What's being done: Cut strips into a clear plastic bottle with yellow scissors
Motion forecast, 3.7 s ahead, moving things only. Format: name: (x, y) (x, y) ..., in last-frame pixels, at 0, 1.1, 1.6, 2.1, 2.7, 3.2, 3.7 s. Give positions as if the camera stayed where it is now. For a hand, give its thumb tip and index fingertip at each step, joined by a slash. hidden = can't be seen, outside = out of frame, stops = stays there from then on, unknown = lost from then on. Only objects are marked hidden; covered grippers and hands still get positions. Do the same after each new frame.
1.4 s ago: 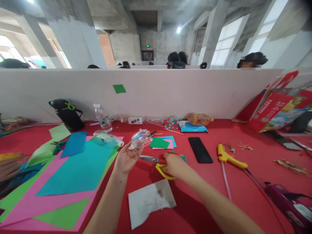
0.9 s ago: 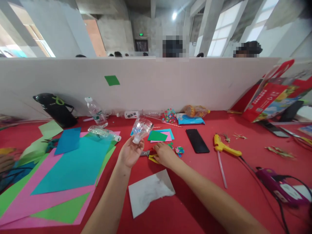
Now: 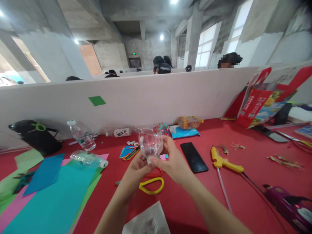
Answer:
clear cut plastic bottle top: (151, 144) (135, 169) (137, 169) (139, 169) (133, 166) (137, 170) (137, 167)
stained white wipe: (148, 223) (148, 223) (148, 223) (138, 231) (142, 222) outside outside
left hand: (157, 162)/(154, 149) (145, 182)/(141, 175) (145, 180)/(142, 174) (146, 183)/(142, 176) (141, 181)/(138, 174) (147, 187)/(143, 180) (147, 182)/(143, 175)
right hand: (151, 159)/(156, 140) (157, 185)/(152, 178) (153, 198)/(149, 194) (149, 215)/(144, 214) (150, 233)/(142, 222) (178, 170)/(179, 166) (192, 152)/(194, 147)

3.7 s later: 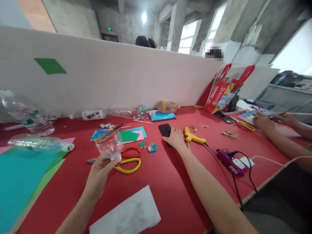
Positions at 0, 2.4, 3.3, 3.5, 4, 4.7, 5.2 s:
clear cut plastic bottle top: (110, 145) hidden (107, 147) (107, 147) (106, 147) (109, 147) (119, 145)
black smartphone: (166, 133) (167, 125) (168, 127) (168, 128) (174, 126) (168, 123) (168, 127)
right hand: (167, 133)/(170, 129) (173, 125)/(169, 124) (173, 125)/(170, 124) (173, 125)/(170, 125) (177, 122)/(176, 122) (170, 120)/(172, 117) (133, 143)/(129, 136)

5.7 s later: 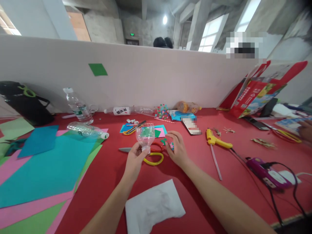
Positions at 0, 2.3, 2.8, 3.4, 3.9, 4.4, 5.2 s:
clear cut plastic bottle top: (145, 136) (149, 140) (151, 139) (152, 141) (156, 144) stops
left hand: (149, 147)/(148, 145) (152, 151)/(151, 149) (152, 151)/(152, 149) (153, 153)/(152, 150) stops

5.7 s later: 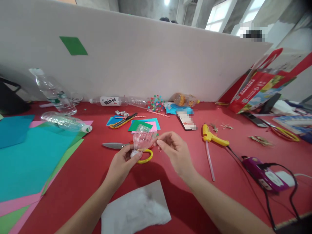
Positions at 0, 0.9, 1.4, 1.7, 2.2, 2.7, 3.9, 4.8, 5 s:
clear cut plastic bottle top: (143, 140) (145, 141) (147, 141) (146, 141) (145, 140) (144, 142) (149, 144) stops
left hand: (143, 151)/(141, 148) (149, 157)/(147, 152) (149, 158)/(149, 155) (148, 157)/(147, 155) (149, 157)/(148, 151) (147, 156)/(146, 149) (149, 156)/(150, 152) stops
right hand: (159, 141)/(160, 142) (150, 152)/(149, 155) (151, 152)/(148, 157) (150, 153)/(146, 158) (150, 153)/(148, 158) (147, 156)/(145, 160) (162, 142)/(156, 137) (156, 148)/(155, 144) (155, 149)/(150, 152)

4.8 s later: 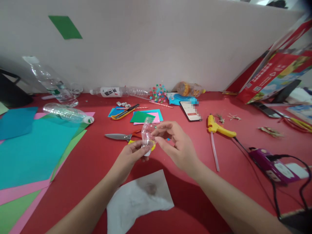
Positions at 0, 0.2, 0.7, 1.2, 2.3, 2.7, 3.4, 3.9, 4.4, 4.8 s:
right hand: (158, 138)/(156, 134) (156, 139)/(152, 142) (153, 142)/(150, 147) (150, 146)/(148, 151) (168, 133)/(160, 130) (166, 131)/(160, 124) (165, 130)/(161, 126) stops

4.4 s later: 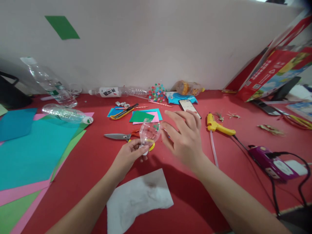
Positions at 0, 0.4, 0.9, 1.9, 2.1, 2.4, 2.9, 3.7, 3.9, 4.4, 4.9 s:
right hand: (164, 129)/(161, 128) (162, 129)/(161, 128) (154, 139)/(150, 142) (151, 143)/(147, 147) (151, 142)/(148, 145) (152, 143)/(149, 147) (149, 145)/(147, 151) (150, 145)/(147, 150) (149, 148)/(146, 151) (163, 130)/(156, 126) (163, 131)/(163, 134)

